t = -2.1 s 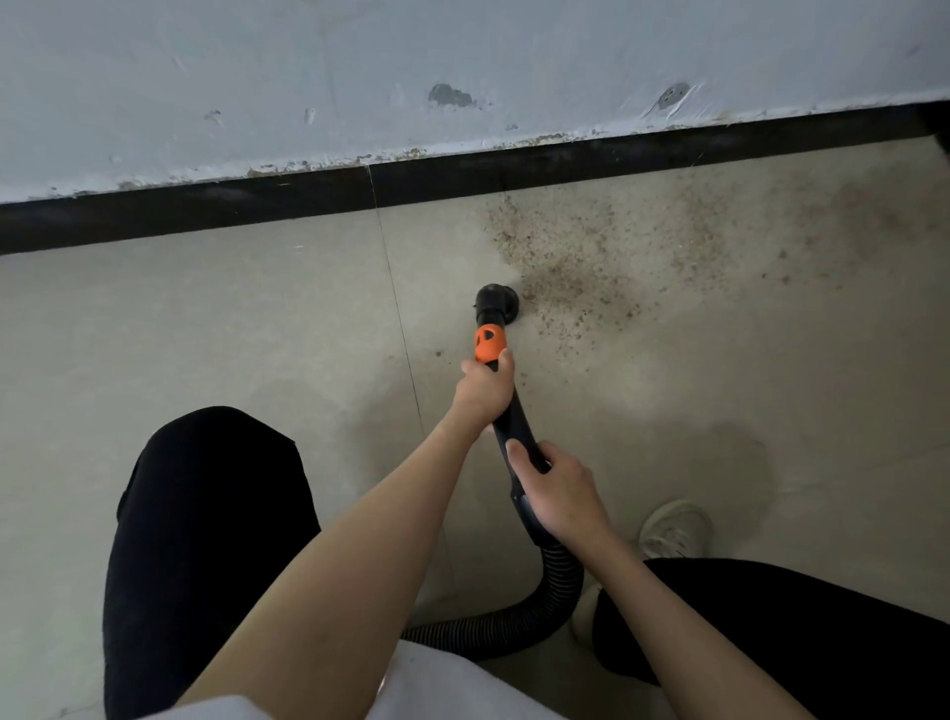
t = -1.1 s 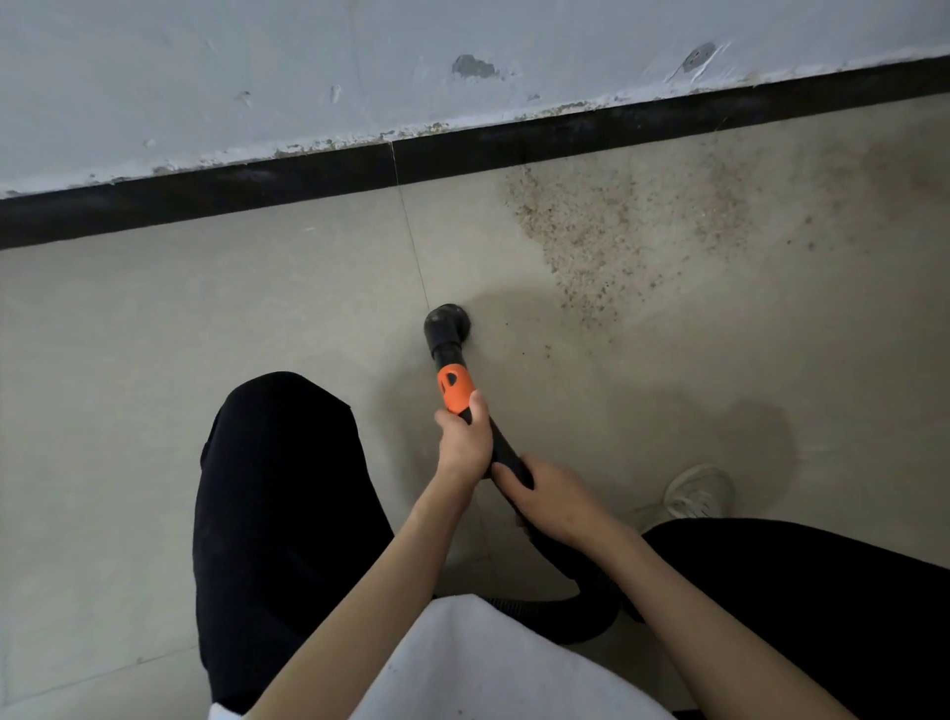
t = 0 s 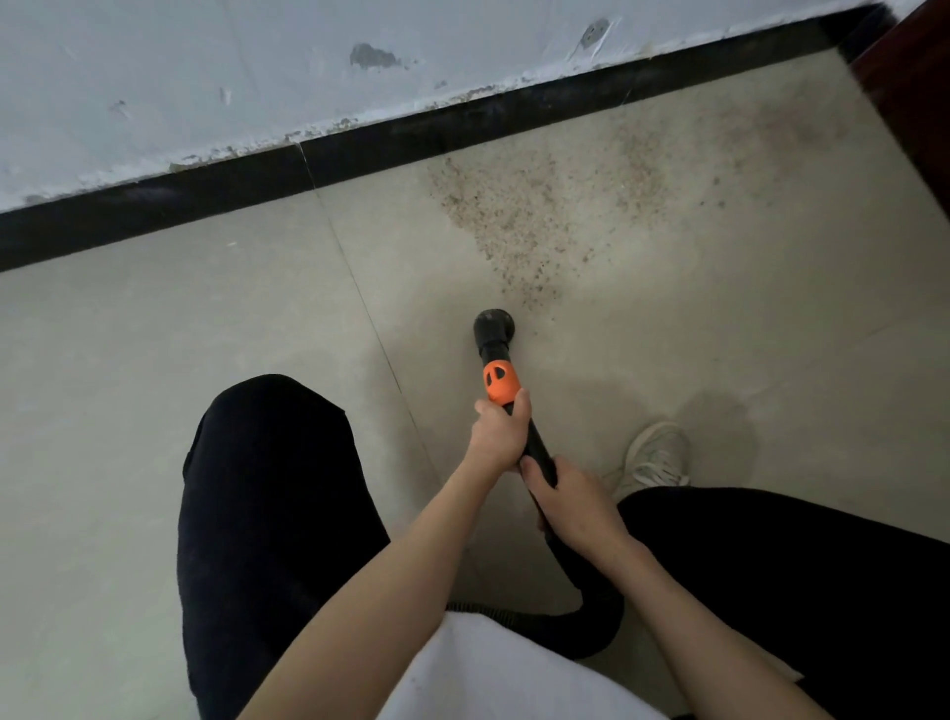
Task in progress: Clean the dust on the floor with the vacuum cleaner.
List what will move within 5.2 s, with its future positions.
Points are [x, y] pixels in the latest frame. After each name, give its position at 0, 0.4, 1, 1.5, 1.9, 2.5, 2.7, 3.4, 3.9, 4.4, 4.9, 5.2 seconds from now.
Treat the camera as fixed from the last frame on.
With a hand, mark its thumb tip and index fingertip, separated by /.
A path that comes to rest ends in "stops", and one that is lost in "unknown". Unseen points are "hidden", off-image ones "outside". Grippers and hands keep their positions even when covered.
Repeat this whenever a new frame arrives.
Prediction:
black and orange vacuum hose with brush nozzle: [534, 445] [513, 460] [566, 455] [503, 387] [495, 335] [526, 279] [534, 264] [578, 219] [538, 229] [540, 221] [553, 211] [533, 205]
left hand: [521, 389]/[495, 411] [492, 406]/[473, 425] [563, 397]/[529, 411] [488, 308]/[470, 336] [470, 259]/[460, 291] [485, 216]/[485, 249] [483, 199]/[479, 237] [514, 160]/[503, 198] [487, 185]/[488, 218] [496, 182]/[492, 214] [498, 169]/[497, 198] [465, 155]/[468, 185]
right hand: [517, 457]/[533, 485] [502, 473]/[517, 500] [551, 459]/[553, 491] [498, 416]/[518, 437] [499, 380]/[520, 369] [553, 325]/[553, 301] [568, 297]/[571, 286] [637, 219]/[634, 236] [581, 230]/[583, 236] [584, 226]/[583, 232] [598, 220]/[598, 221] [578, 215]/[576, 211]

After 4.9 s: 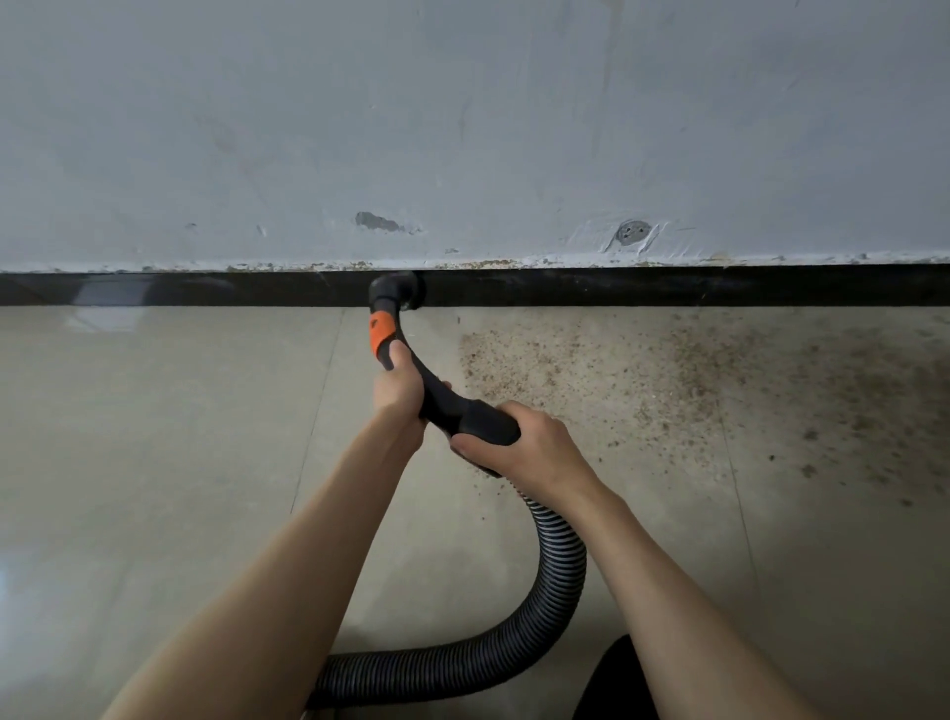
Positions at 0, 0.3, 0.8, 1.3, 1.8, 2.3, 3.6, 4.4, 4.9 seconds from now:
black and orange vacuum hose with brush nozzle: [442, 404] [410, 391] [489, 395] [554, 400] [561, 427] [346, 372] [494, 424] [545, 431] [626, 444]
left hand: [403, 343]/[421, 368] [358, 323]/[382, 348] [439, 318]/[450, 350] [503, 315]/[509, 349] [519, 336]/[524, 370] [282, 333]/[303, 353] [436, 362]/[446, 382] [515, 377]/[508, 397] [615, 384]/[609, 407]
right hand: [453, 436]/[481, 435] [416, 423]/[447, 415] [500, 427]/[523, 427] [565, 435]/[590, 447] [558, 461]/[587, 476] [343, 391]/[381, 379] [488, 454]/[519, 442] [540, 454]/[565, 466] [615, 464]/[642, 495]

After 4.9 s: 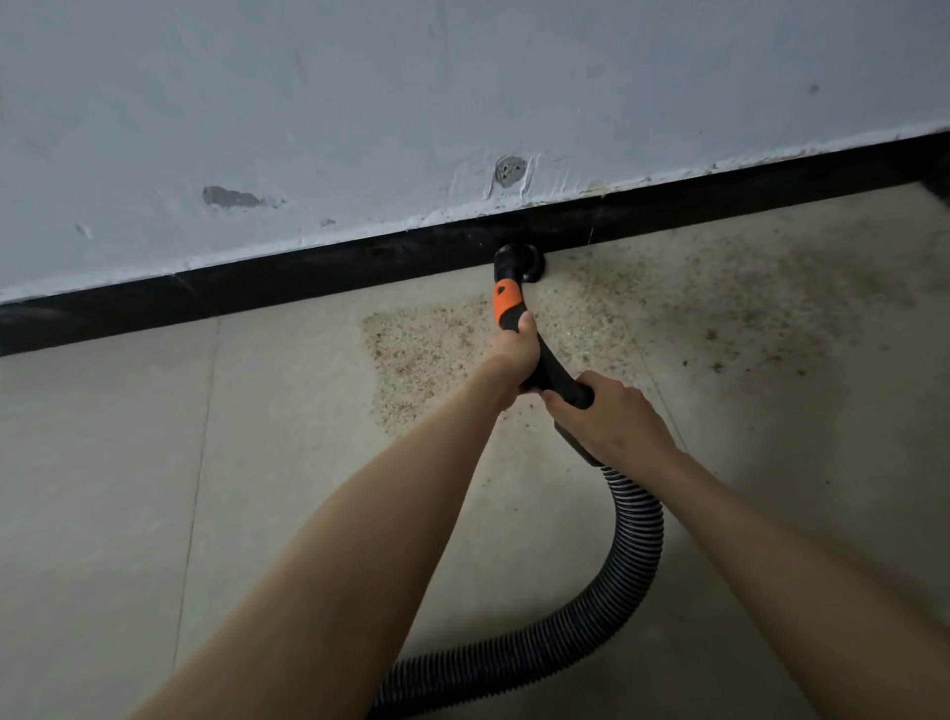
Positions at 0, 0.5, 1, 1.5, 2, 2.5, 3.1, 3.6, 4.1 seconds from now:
black and orange vacuum hose with brush nozzle: [549, 371] [513, 377] [379, 401] [428, 416] [513, 409] [559, 397] [380, 406] [390, 473] [478, 468]
left hand: [525, 315]/[527, 345] [489, 327]/[490, 343] [346, 356]/[358, 373] [390, 363]/[405, 390] [481, 343]/[487, 373] [540, 327]/[535, 357] [353, 343]/[368, 373] [353, 415]/[367, 435] [448, 400]/[452, 427]
right hand: [542, 390]/[575, 414] [507, 398]/[536, 418] [379, 421]/[411, 429] [422, 441]/[457, 453] [506, 426]/[538, 454] [547, 408]/[570, 440] [380, 429]/[415, 448] [381, 495]/[436, 503] [467, 487]/[510, 513]

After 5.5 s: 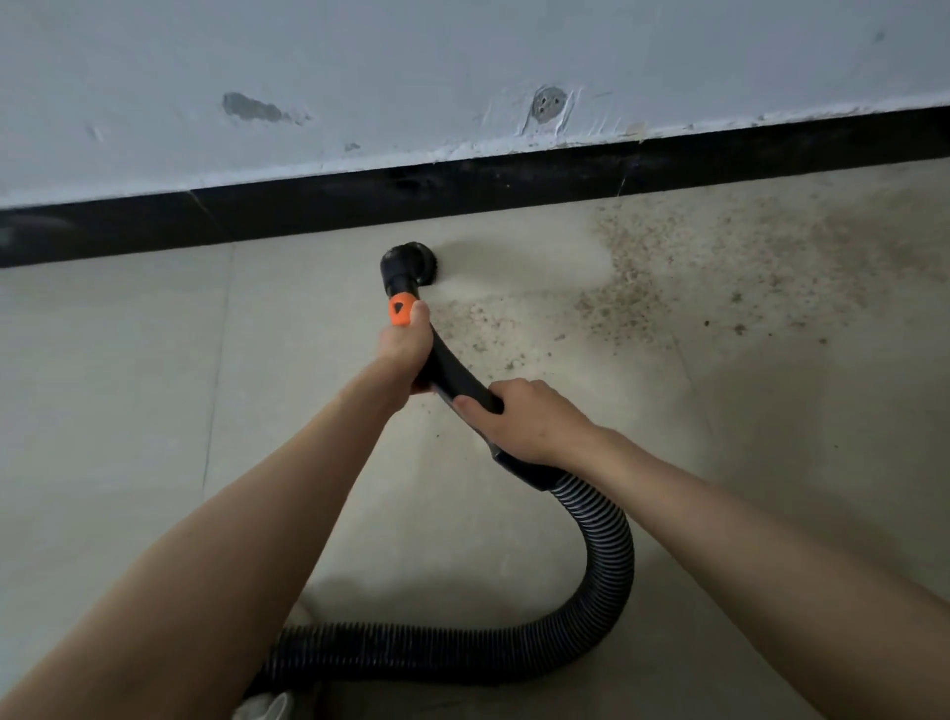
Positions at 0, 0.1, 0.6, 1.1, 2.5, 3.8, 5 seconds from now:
black and orange vacuum hose with brush nozzle: [451, 376] [430, 392] [445, 431] [529, 428] [428, 425] [576, 449] [462, 473]
left hand: [425, 305]/[427, 333] [394, 326]/[402, 351] [414, 369]/[423, 394] [506, 355]/[506, 388] [394, 361]/[402, 384] [559, 377]/[554, 406] [423, 410]/[427, 429]
right hand: [452, 395]/[485, 426] [434, 413]/[472, 441] [433, 448]/[481, 472] [516, 439]/[554, 483] [431, 444]/[468, 465] [561, 462]/[586, 507] [453, 493]/[501, 535]

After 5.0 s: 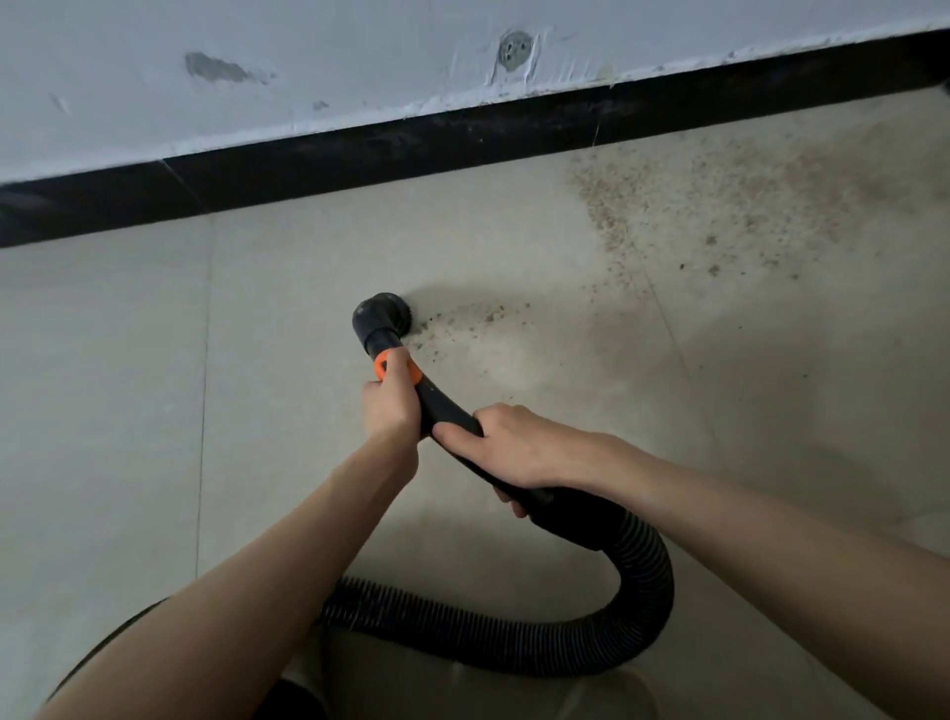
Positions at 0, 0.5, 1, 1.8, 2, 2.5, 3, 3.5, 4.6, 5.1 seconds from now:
black and orange vacuum hose with brush nozzle: [444, 411] [485, 433] [554, 404] [496, 402] [460, 450] [530, 453] [584, 463] [605, 457] [590, 410] [527, 496]
left hand: [405, 357]/[410, 376] [453, 371]/[464, 396] [536, 334]/[540, 364] [469, 346]/[480, 370] [425, 396]/[436, 416] [491, 389]/[507, 414] [543, 395]/[547, 419] [573, 395]/[579, 424] [553, 350]/[559, 372] [471, 442]/[483, 454]
right hand: [433, 425]/[482, 462] [471, 447]/[517, 490] [541, 411]/[572, 464] [483, 411]/[508, 444] [450, 460]/[491, 490] [514, 454]/[547, 502] [567, 469]/[596, 522] [600, 461]/[622, 517] [576, 404]/[597, 448] [523, 501]/[553, 538]

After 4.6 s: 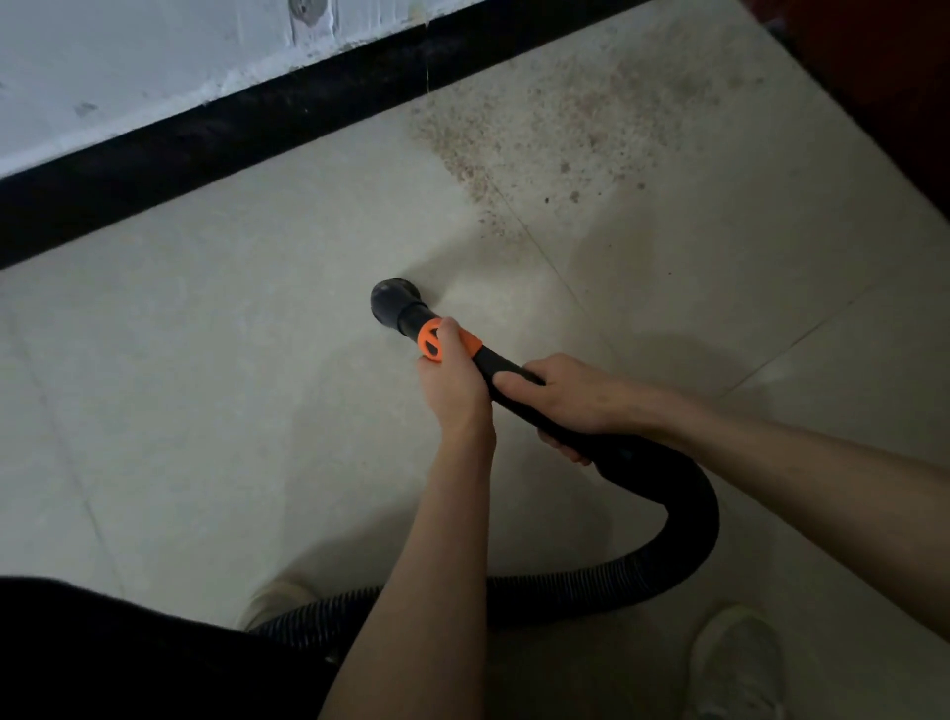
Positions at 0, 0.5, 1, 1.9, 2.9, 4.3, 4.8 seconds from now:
black and orange vacuum hose with brush nozzle: [505, 373] [472, 472] [608, 477] [736, 549] [483, 258] outside [511, 154]
left hand: [454, 326]/[466, 344] [403, 441]/[419, 447] [552, 421]/[557, 443] [731, 466]/[718, 505] [399, 60]/[429, 136] outside [392, 18]/[429, 105]
right hand: [490, 374]/[521, 406] [469, 481]/[507, 501] [615, 481]/[628, 517] [734, 547]/[719, 605] [500, 390]/[569, 343] [766, 45]/[726, 60] [574, 134]/[577, 196]

